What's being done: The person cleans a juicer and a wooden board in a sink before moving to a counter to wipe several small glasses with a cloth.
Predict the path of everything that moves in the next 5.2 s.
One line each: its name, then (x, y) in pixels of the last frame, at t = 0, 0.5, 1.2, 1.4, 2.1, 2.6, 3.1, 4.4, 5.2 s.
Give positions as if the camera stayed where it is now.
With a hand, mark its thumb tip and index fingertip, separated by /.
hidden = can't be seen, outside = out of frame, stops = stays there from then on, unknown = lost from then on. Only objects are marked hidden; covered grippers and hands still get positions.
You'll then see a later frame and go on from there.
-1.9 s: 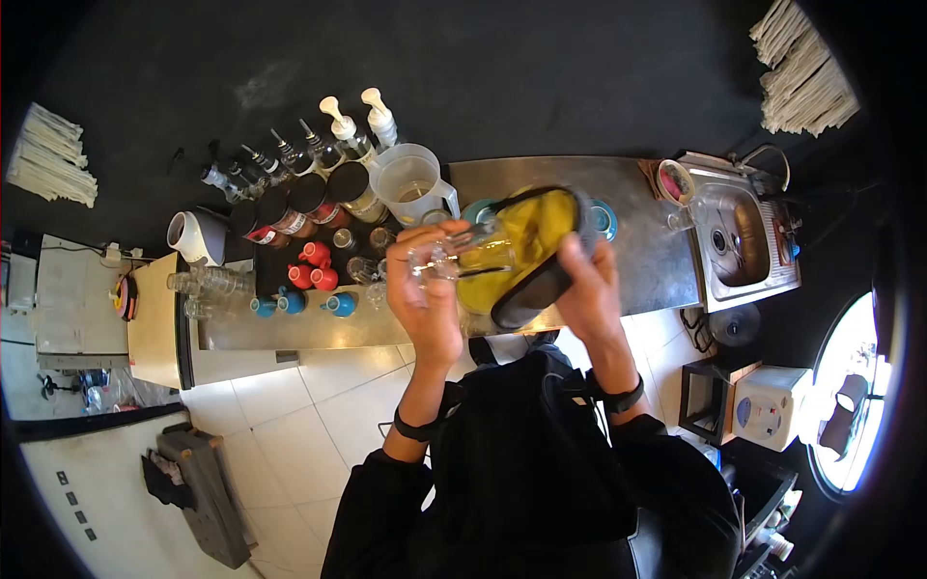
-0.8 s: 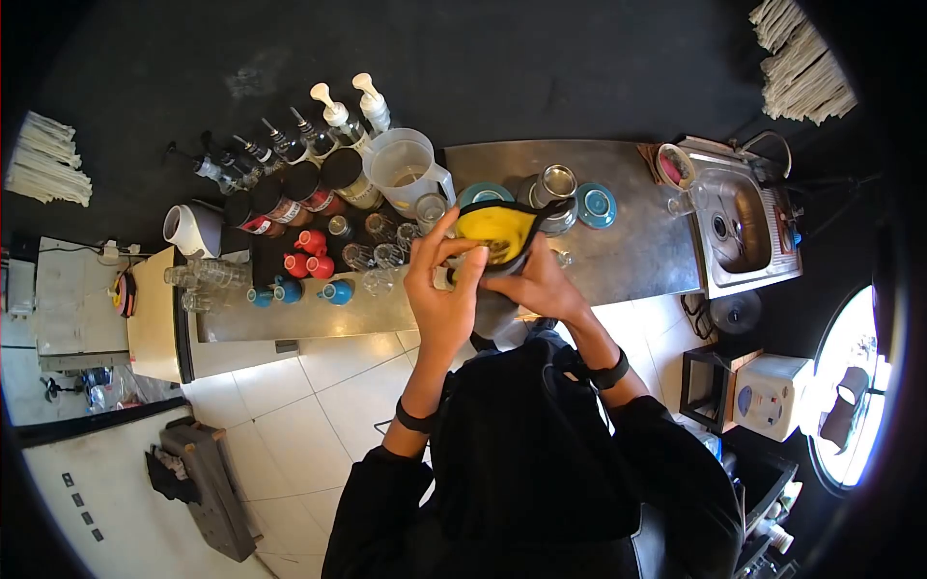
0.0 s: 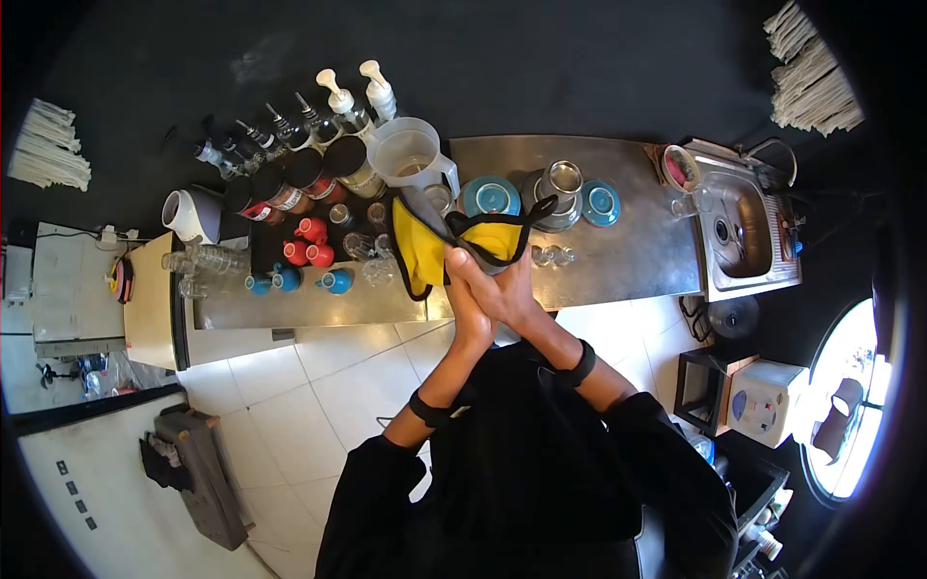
yellow and grey cloth: (449, 239) (417, 244) (368, 265) (360, 267) (425, 268) (319, 293) (353, 288) (408, 273) (415, 278)
small clear shot glass: hidden hidden hidden (423, 285) (462, 298) (501, 256) (489, 247) stops
left hand: (451, 254)/(475, 234) (408, 244)/(409, 230) (366, 276)/(350, 264) (361, 281)/(352, 266) (421, 286)/(415, 274) (322, 325)/(304, 280) (357, 306)/(332, 279) (416, 296)/(386, 268) (392, 277)/(405, 281)
right hand: (455, 254)/(463, 237) (445, 274)/(457, 245) (441, 289)/(437, 277) (417, 308)/(414, 282) (458, 315)/(455, 284) (494, 262)/(505, 247) (491, 254)/(498, 235) (495, 258)/(500, 233) (459, 281)/(455, 259)

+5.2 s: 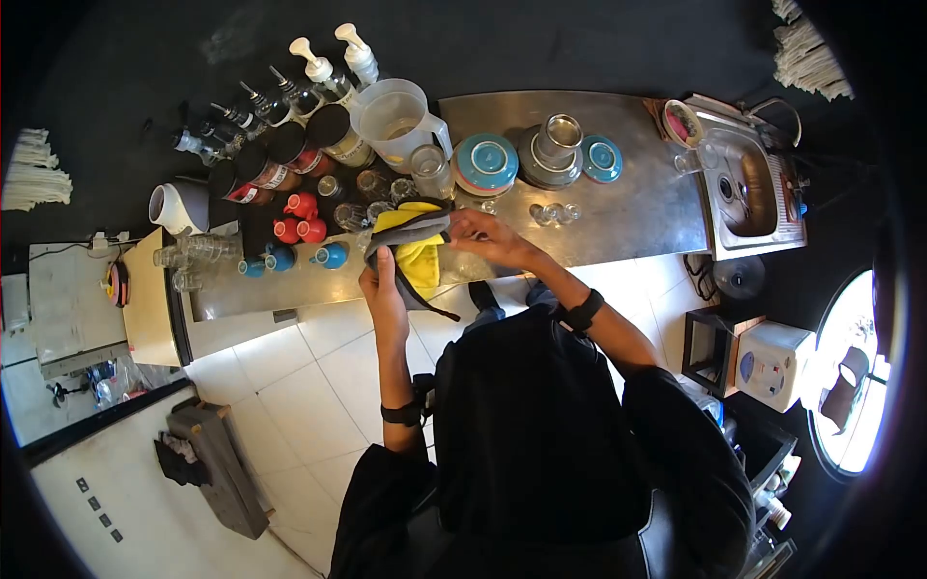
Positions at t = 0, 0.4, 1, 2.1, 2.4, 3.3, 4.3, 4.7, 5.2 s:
yellow and grey cloth: (410, 246) (463, 242) (474, 253) (640, 281) (629, 294) (650, 330) (646, 310) (639, 304) (635, 301)
small clear shot glass: (543, 214) (543, 214) (553, 213) (654, 280) (658, 292) (668, 327) (664, 262) stops
left hand: (384, 247)/(399, 250) (460, 242)/(457, 257) (465, 316)/(453, 268) (684, 342)/(657, 273) (679, 348)/(648, 287) (688, 378)/(676, 319) (670, 351)/(629, 260) (633, 350)/(622, 256) (646, 347)/(618, 260)
right hand: (457, 245)/(452, 223) (504, 245)/(500, 230) (551, 226)/(545, 207) (681, 286)/(674, 252) (685, 274)/(671, 267) (693, 323)/(686, 297) (675, 297)/(694, 242) (672, 299)/(669, 237) (664, 288)/(695, 230)

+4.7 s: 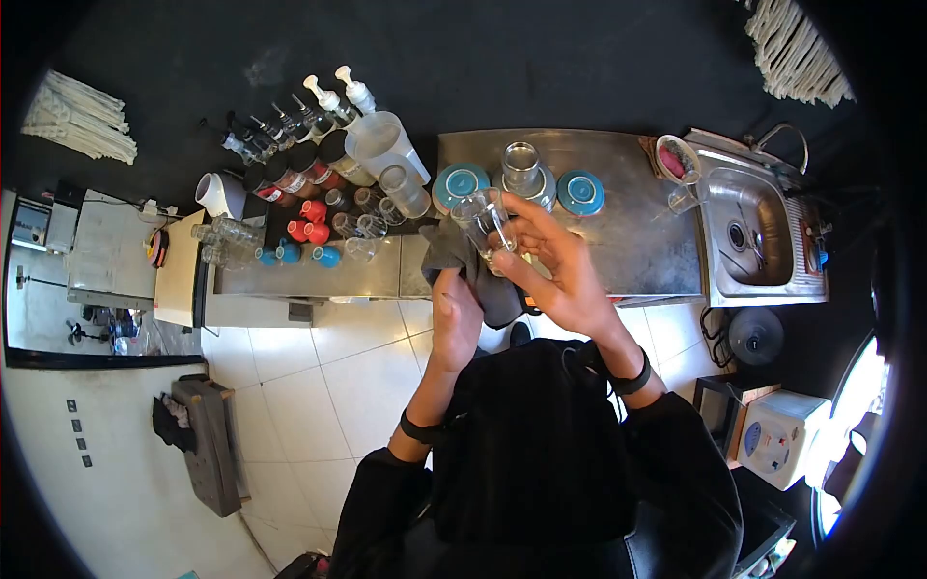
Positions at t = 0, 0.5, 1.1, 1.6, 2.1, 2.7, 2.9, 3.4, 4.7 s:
yellow and grey cloth: (471, 269) (468, 267) (479, 276) (461, 261) (485, 270) (481, 271) (477, 271) (479, 249) (456, 258)
small clear shot glass: (485, 223) (484, 224) (510, 254) (508, 223) (484, 223) (476, 233) (468, 240) (523, 233) (502, 258)
left hand: (436, 300)/(473, 232) (458, 304)/(469, 236) (419, 265)/(480, 235) (449, 289)/(470, 249) (480, 314)/(486, 240) (474, 306)/(476, 240) (455, 293)/(467, 236) (503, 277)/(492, 236) (476, 264)/(476, 243)
right hand: (502, 265)/(500, 204) (496, 254)/(504, 185) (516, 284)/(504, 218) (525, 247)/(538, 186) (497, 250)/(522, 202) (490, 264)/(509, 223) (493, 270)/(503, 224) (526, 231)/(531, 194) (516, 277)/(507, 221)

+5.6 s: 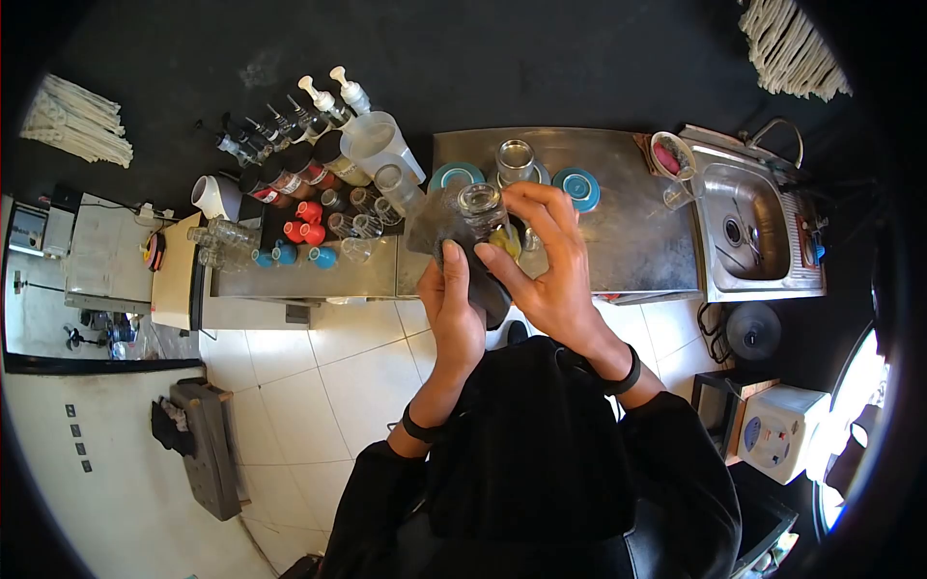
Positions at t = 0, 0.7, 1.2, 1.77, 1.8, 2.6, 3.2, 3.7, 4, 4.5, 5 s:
yellow and grey cloth: (456, 246) (435, 241) (415, 236) (409, 242) (411, 240) (469, 206) (467, 223) (477, 289) (532, 297) (496, 274) (490, 265)
small clear shot glass: (488, 217) (500, 219) (472, 242) (473, 241) (475, 238) (539, 230) (551, 219) (518, 248) (506, 196) (487, 210) (508, 195)
left hand: (444, 250)/(474, 232) (423, 271)/(421, 198) (408, 264)/(421, 208) (405, 277)/(406, 204) (406, 276)/(410, 203) (506, 264)/(502, 235) (503, 270)/(493, 223) (452, 227)/(497, 230) (478, 241)/(516, 227) (438, 244)/(481, 217) (448, 251)/(488, 221)
right hand: (487, 251)/(507, 196) (489, 244)/(500, 191) (477, 289)/(481, 210) (481, 284)/(483, 215) (484, 282)/(485, 215) (526, 262)/(546, 191) (544, 246)/(559, 188) (538, 275)/(556, 231) (518, 227)/(542, 188) (505, 248)/(526, 201) (518, 228)/(539, 182)

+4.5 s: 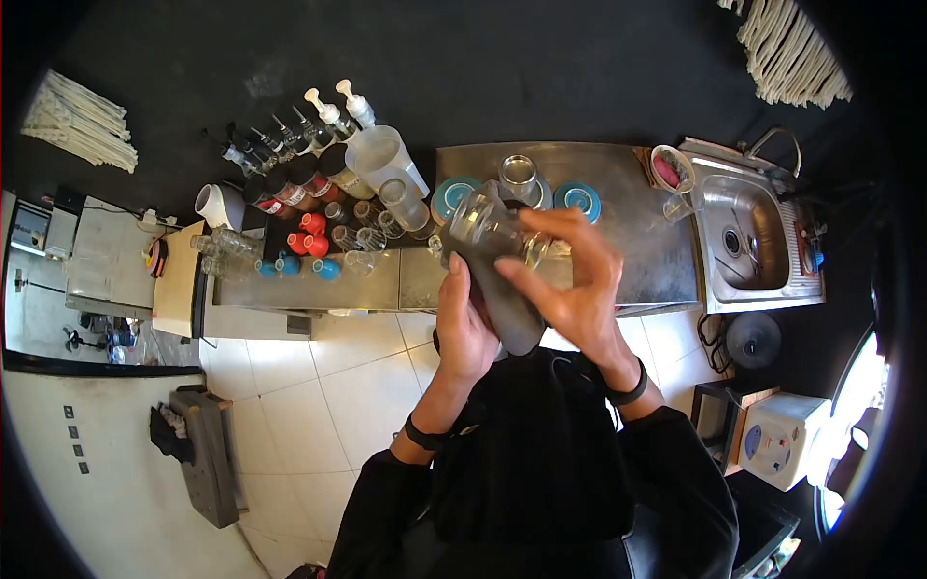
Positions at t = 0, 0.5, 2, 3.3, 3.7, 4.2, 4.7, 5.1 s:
yellow and grey cloth: (501, 289) (496, 280) (484, 281) (487, 288) (489, 287) (494, 291) (487, 291) (495, 292)
small clear shot glass: (494, 227) (514, 213) (497, 252) (531, 260) (529, 263) (527, 271) (524, 265) (530, 260)
left hand: (445, 260)/(486, 233) (455, 267)/(493, 237) (434, 263)/(475, 243) (451, 249)/(496, 240) (455, 246)/(496, 230) (457, 254)/(506, 234) (436, 262)/(485, 231) (452, 261)/(497, 234)
right hand: (510, 264)/(531, 219) (523, 245)/(544, 201) (520, 269)/(527, 219) (527, 280)/(526, 223) (523, 285)/(519, 234) (518, 294)/(517, 243) (515, 288)/(521, 243) (520, 282)/(524, 233)

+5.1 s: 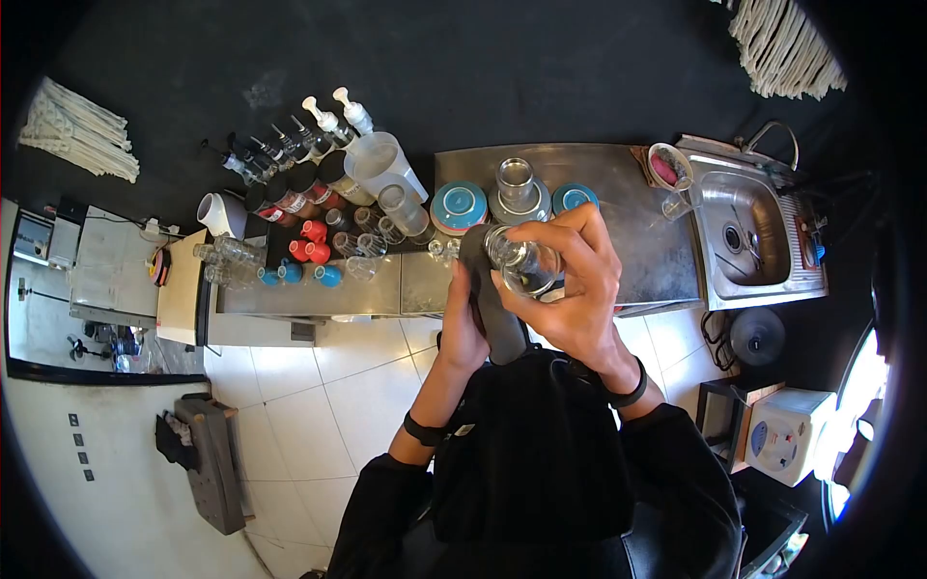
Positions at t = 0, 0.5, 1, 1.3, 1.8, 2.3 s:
yellow and grey cloth: (491, 294) (485, 293) (513, 319) (413, 316) (366, 303) (375, 300)
small clear shot glass: (523, 261) (511, 253) (516, 235) (482, 253) (478, 242) (475, 246)
left hand: (448, 263)/(492, 236) (436, 264)/(477, 235) (504, 292)/(521, 303) (400, 300)/(428, 302) (355, 282)/(379, 284) (372, 281)/(392, 290)
right hand: (514, 283)/(516, 234) (507, 276)/(504, 225) (514, 240)/(516, 210) (483, 258)/(490, 247) (468, 252)/(479, 234) (474, 259)/(480, 238)

